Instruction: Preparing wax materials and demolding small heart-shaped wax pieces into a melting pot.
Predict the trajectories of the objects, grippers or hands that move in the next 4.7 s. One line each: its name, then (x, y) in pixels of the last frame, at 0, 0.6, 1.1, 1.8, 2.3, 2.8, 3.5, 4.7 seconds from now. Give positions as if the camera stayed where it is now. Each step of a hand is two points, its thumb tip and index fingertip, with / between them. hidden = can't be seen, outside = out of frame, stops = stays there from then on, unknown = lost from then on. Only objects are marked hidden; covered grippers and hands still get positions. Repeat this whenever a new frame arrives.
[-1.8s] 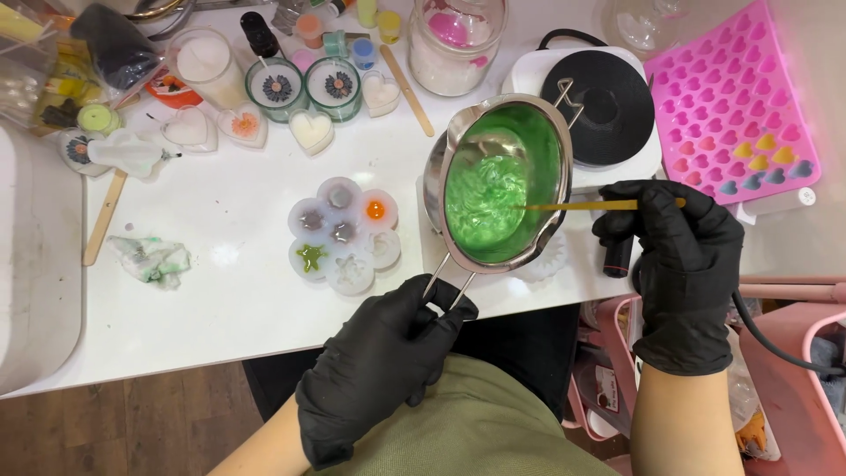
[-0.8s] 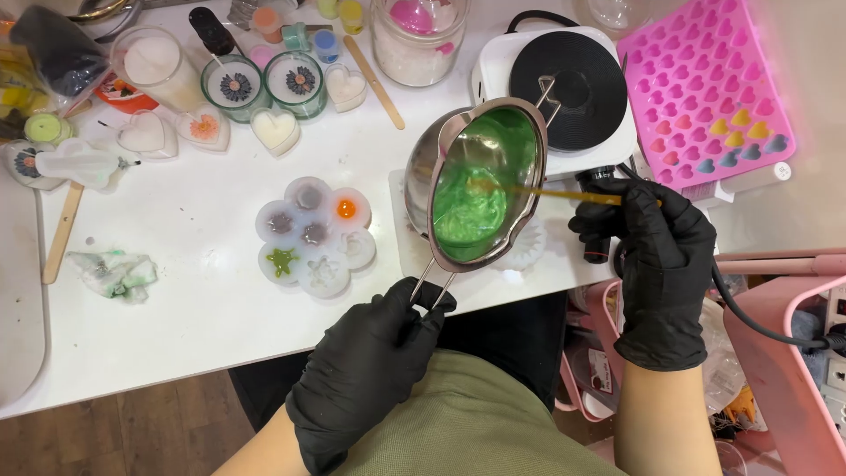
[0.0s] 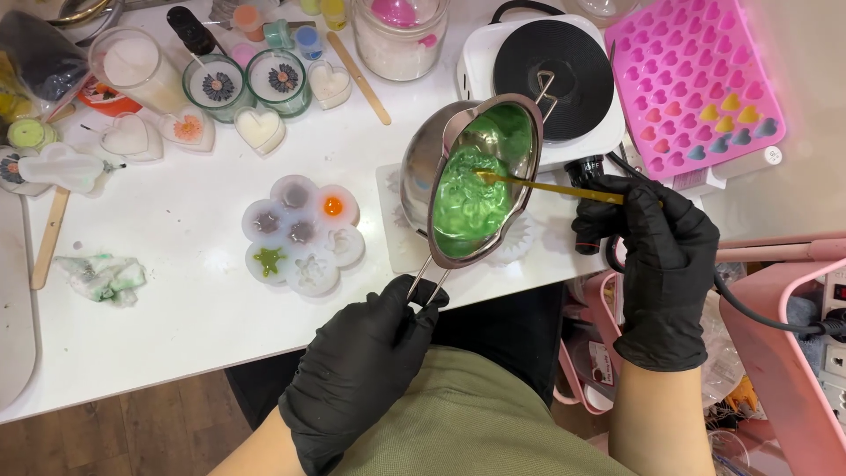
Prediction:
steel melting pot: (473, 178) (478, 179) (481, 178) (487, 181) (486, 180) (490, 179) (494, 181) (499, 181)
gold stirring spoon: (562, 189) (575, 189) (574, 190) (576, 193) (575, 194) (578, 198) stops
right hand: (637, 198)/(623, 185) (653, 201)/(636, 190) (652, 205)/(638, 193) (652, 207)/(638, 193) (640, 211)/(634, 194) (640, 215)/(635, 200) stops

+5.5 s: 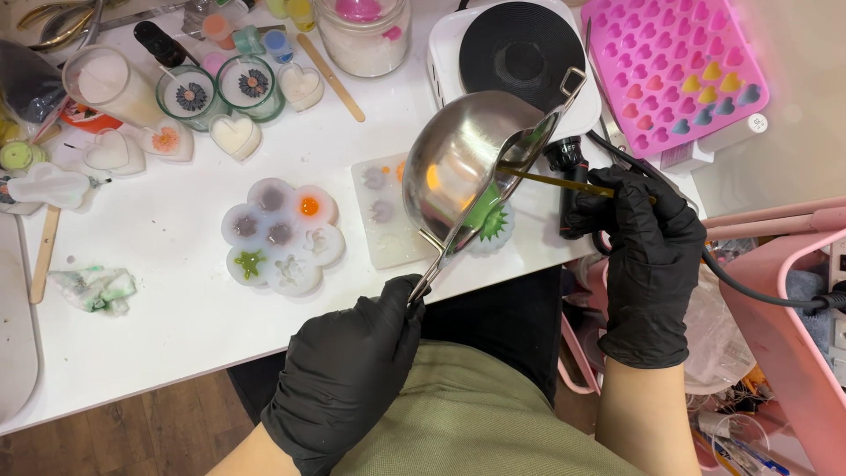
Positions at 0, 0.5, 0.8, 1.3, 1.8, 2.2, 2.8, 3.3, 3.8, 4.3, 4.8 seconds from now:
steel melting pot: (476, 167) (481, 166) (488, 167) (496, 169) (501, 173) (507, 178) (519, 182) (522, 183) (517, 179) (519, 172) (531, 170)
gold stirring spoon: (568, 184) (574, 185) (578, 186) (587, 187) (593, 189) (592, 181) (614, 179) (615, 182) (596, 180) (601, 181) (615, 191)
left hand: (411, 321)/(403, 281) (413, 317)/(406, 280) (412, 319)/(407, 278) (408, 317)/(409, 277) (406, 320)/(406, 277) (407, 315)/(407, 275) (402, 312)/(409, 282) (393, 314)/(403, 281) (390, 310)/(400, 279) (386, 305)/(395, 280) (383, 318)/(399, 280)
right hand: (625, 192)/(615, 176) (630, 190)/(617, 177) (637, 192)/(620, 178) (643, 191)/(627, 175) (659, 193)/(638, 191) (662, 185)/(635, 183) (659, 175)/(637, 175) (657, 178)/(639, 178) (646, 181)/(628, 178) (653, 182)/(636, 182) (677, 190)/(655, 194)

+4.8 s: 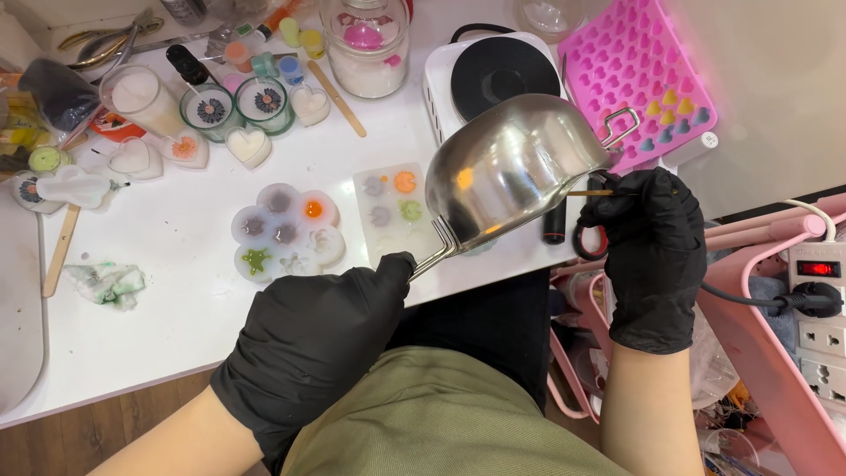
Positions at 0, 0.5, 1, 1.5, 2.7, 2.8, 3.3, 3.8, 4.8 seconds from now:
steel melting pot: (513, 165) (518, 160) (516, 158) (498, 150) (499, 44) (515, 50) (522, 47) stops
gold stirring spoon: (590, 193) (595, 199) (599, 176) (563, 211) (574, 41) (576, 53) (551, 44) stops
left hand: (381, 300)/(396, 265) (372, 299)/(394, 258) (373, 287)/(393, 252) (376, 284)/(382, 260) (442, 142)/(461, 163) (455, 133)/(472, 157) (380, 66)/(402, 124) (410, 336)/(400, 333) (434, 343)/(431, 338)
right hand: (642, 190)/(624, 195) (628, 203)/(638, 200) (613, 189)/(614, 191) (658, 196)/(624, 201) (676, 31)/(631, 29) (670, 27)/(630, 24) (630, 173)/(632, 150) (454, 275)/(499, 196) (468, 274)/(500, 196)

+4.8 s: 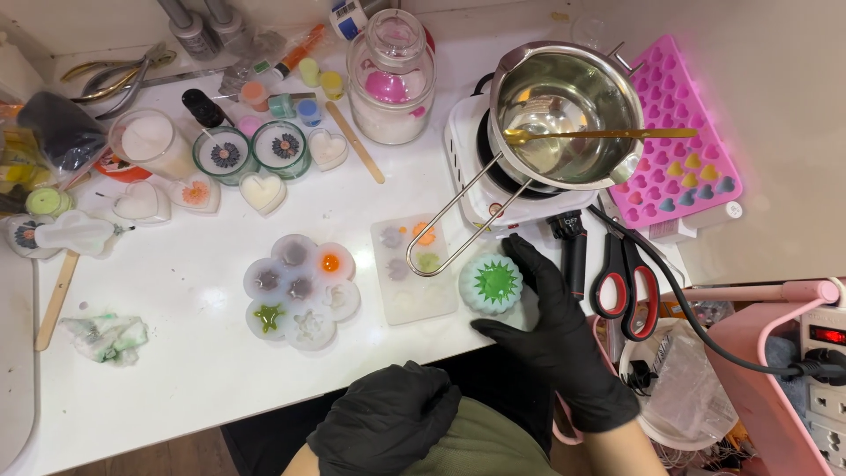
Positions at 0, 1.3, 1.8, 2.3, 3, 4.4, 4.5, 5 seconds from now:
pink silicone heart mold: (677, 139) hidden hidden (610, 386) outside outside stops
small blue wax heart: (724, 185) (724, 185) (724, 185) (724, 185) (724, 185) hidden hidden (379, 335)

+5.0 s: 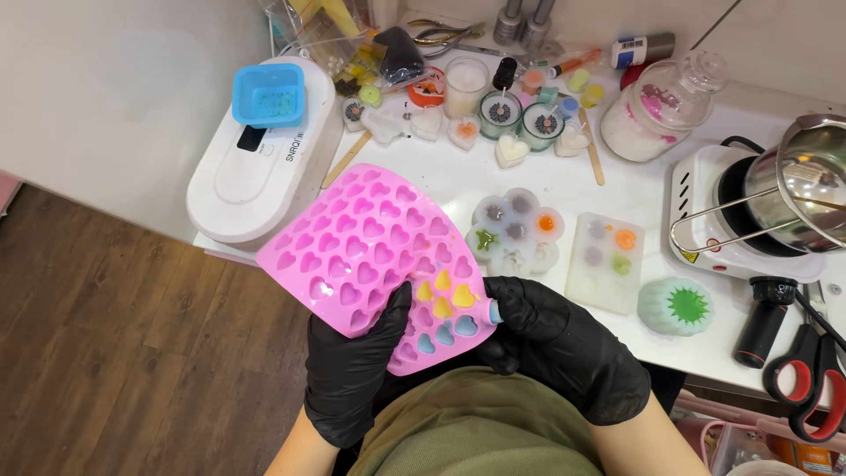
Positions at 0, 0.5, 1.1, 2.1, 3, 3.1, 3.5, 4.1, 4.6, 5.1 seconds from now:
pink silicone heart mold: (379, 262) (373, 254) (377, 267) (524, 145) outside outside (830, 73) (831, 69) (824, 76) (818, 72)
small blue wax heart: (493, 312) (486, 302) hidden outside hidden hidden hidden outside stops
small blue wax heart: (465, 325) (465, 325) (465, 325) (465, 325) (465, 325) (465, 325) (465, 325) (465, 325) (740, 217) outside
left hand: (404, 295)/(386, 264) (405, 300)/(387, 267) (396, 308)/(375, 272) (544, 202)/(517, 147) outside outside outside outside outside (838, 127)/(834, 77)
right hand: (500, 297)/(466, 293) (496, 273)/(473, 285) (480, 316)/(455, 302) outside outside outside outside outside outside outside

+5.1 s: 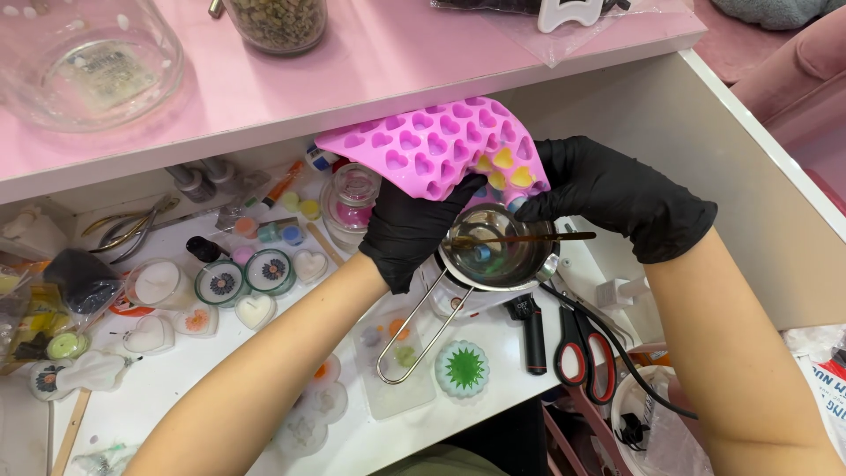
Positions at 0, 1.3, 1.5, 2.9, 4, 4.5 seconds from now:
small blue wax heart: (517, 205) (479, 246) stops
left hand: (482, 185)/(462, 139) (481, 194)/(459, 151) (482, 194)/(458, 149) (482, 194)/(462, 154) (483, 197)/(460, 148) (490, 197)/(475, 154)
right hand: (522, 216)/(492, 164) (506, 312)/(541, 302) (516, 314)/(533, 324) (508, 314)/(529, 310) (543, 203)/(534, 171) (525, 183)/(541, 156)

